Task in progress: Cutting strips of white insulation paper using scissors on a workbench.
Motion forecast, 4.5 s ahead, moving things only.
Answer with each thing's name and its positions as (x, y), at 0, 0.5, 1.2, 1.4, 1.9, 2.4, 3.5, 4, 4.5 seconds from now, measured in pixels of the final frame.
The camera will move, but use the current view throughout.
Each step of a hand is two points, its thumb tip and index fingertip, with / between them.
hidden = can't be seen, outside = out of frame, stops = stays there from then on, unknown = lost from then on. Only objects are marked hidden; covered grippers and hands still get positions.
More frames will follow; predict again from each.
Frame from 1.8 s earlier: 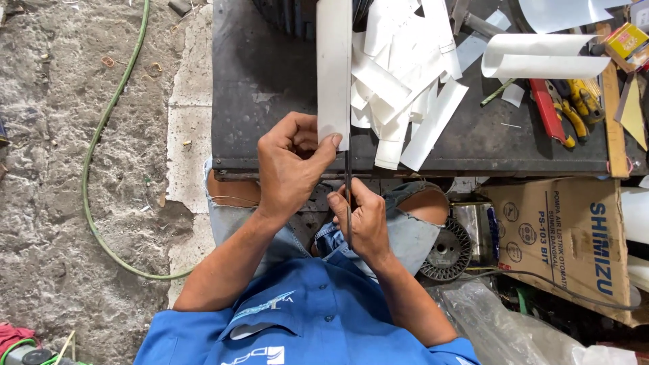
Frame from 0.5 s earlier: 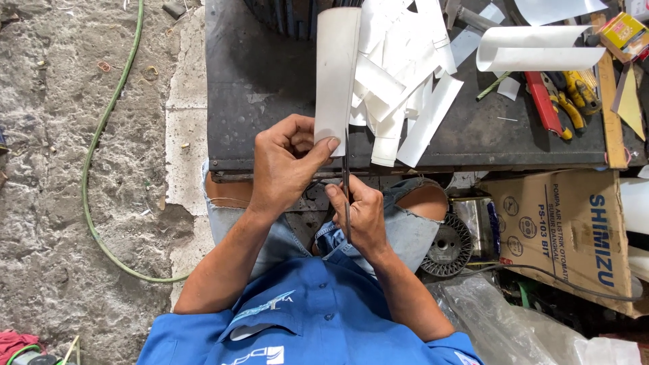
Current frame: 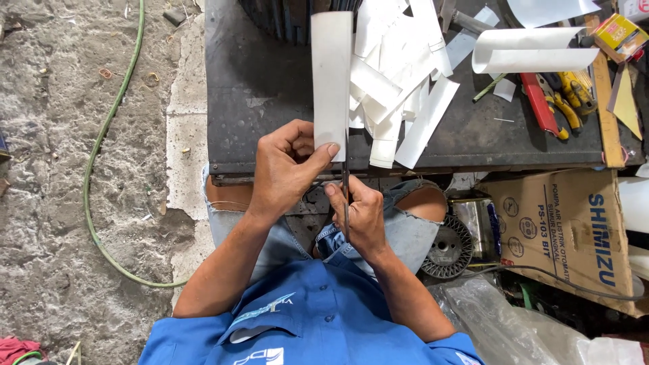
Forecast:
white insulation paper strip: (331, 87) (320, 112) (326, 120) (328, 124) (328, 130) (331, 140) (332, 155) (337, 166) (338, 170)
left hand: (336, 145)/(331, 135) (329, 131)/(321, 147) (337, 140)/(333, 150) (337, 143)/(335, 154) (326, 125)/(322, 136) (333, 136)/(331, 144) (330, 127)/(329, 138) (334, 137)/(332, 149) (334, 140)/(333, 153)

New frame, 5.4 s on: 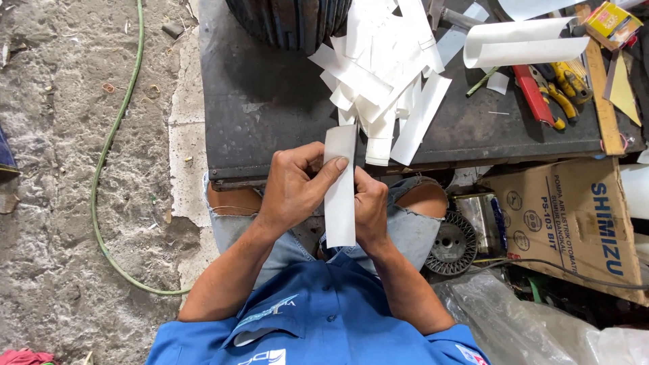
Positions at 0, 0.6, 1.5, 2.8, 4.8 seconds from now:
white insulation paper strip: (340, 187) (311, 130) (326, 112) (323, 100) (333, 92)
left hand: (340, 159)/(338, 173) (312, 110)/(308, 107) (323, 94)/(316, 90) (329, 110)/(324, 72) (333, 154)/(343, 144)
right hand: (335, 178)/(341, 198) (464, 136)/(488, 146) (401, 111)/(427, 94) (399, 123)/(418, 111) (467, 187)/(474, 174)

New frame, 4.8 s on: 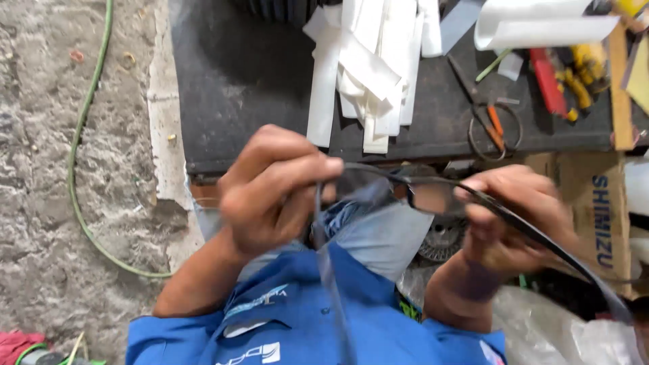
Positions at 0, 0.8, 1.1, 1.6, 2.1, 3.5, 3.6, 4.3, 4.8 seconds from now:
white insulation paper strip: (322, 96) (325, 83) (325, 83) hidden hidden hidden hidden hidden hidden
bunch of white paper strips: (371, 66) (371, 66) (371, 66) (385, 50) (409, 55) (497, 10) (512, 14) (462, 41) (363, 47)
black-framed eyeglasses: (404, 188) (621, 53) (621, 47) stops
left hand: (321, 175)/(335, 163) (338, 122)/(315, 80) (345, 119)/(313, 59) (361, 75)/(332, 36) (383, 81)/(360, 40) (461, 30)/(456, 2) (463, 50)/(454, 11) (449, 41)/(452, 38) (376, 35)/outside
right hand: (478, 211)/(486, 192) (640, 79)/outside (532, 92)/(543, 77) (400, 66)/(425, 38) (409, 74)/(446, 37) (463, 62)/(468, 46) (469, 61)/(463, 50) (457, 46)/(464, 23) (395, 70)/(402, 58)

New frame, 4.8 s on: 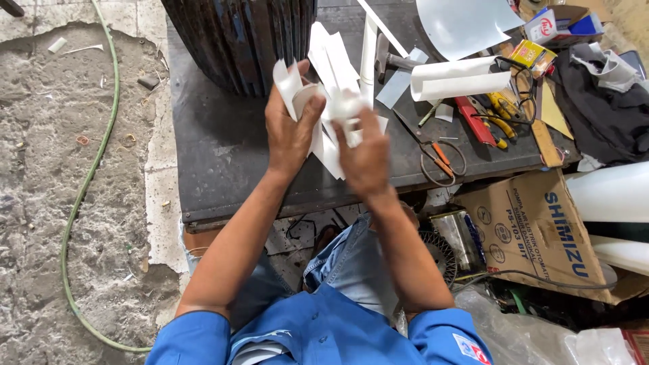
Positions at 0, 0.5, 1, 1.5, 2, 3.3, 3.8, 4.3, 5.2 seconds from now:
bunch of white paper strips: (300, 101) (275, 115) (277, 125) (287, 123) (293, 124) (288, 127) (289, 121) (281, 109) (258, 107)
folded white paper strip: (368, 59) (368, 59) (366, 44) (352, 75) (320, 109) hidden hidden hidden hidden
left hand: (319, 97)/(306, 67) (296, 102)/(260, 72) (282, 104)/(280, 105) (293, 104)/(271, 96) (310, 113)/(268, 90) (295, 122)/(271, 98) (301, 121)/(269, 96) (303, 112)/(278, 90) (273, 102)/(267, 95)
right hand: (341, 120)/(347, 112) (321, 131)/(325, 95) (346, 75)/(361, 60) (368, 99)/(366, 82) (338, 152)/(334, 120) unknown

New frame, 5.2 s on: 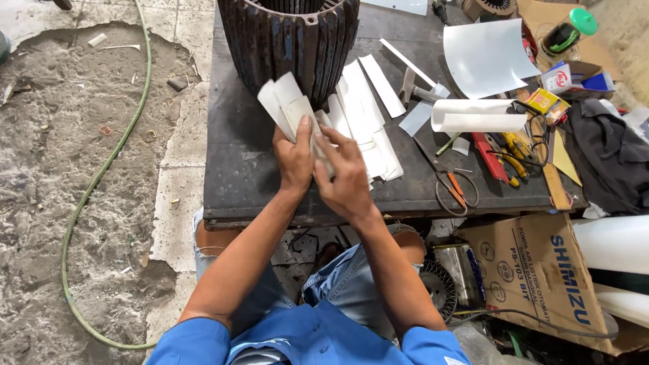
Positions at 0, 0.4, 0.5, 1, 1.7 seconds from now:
bunch of white paper strips: (297, 120) (308, 120) (310, 120) (326, 119) (316, 118)
curled white paper strip: (338, 124) (343, 126) (345, 127) (341, 125) (347, 115)
left hand: (310, 117)/(304, 110) (327, 126)/(315, 115) (330, 125)/(320, 115) (329, 116)/(333, 123) (333, 126)/(329, 124)
right hand: (321, 155)/(321, 131) (344, 156)/(354, 134) (350, 155)/(358, 134) (334, 148)/(349, 132) (342, 136)/(342, 141)

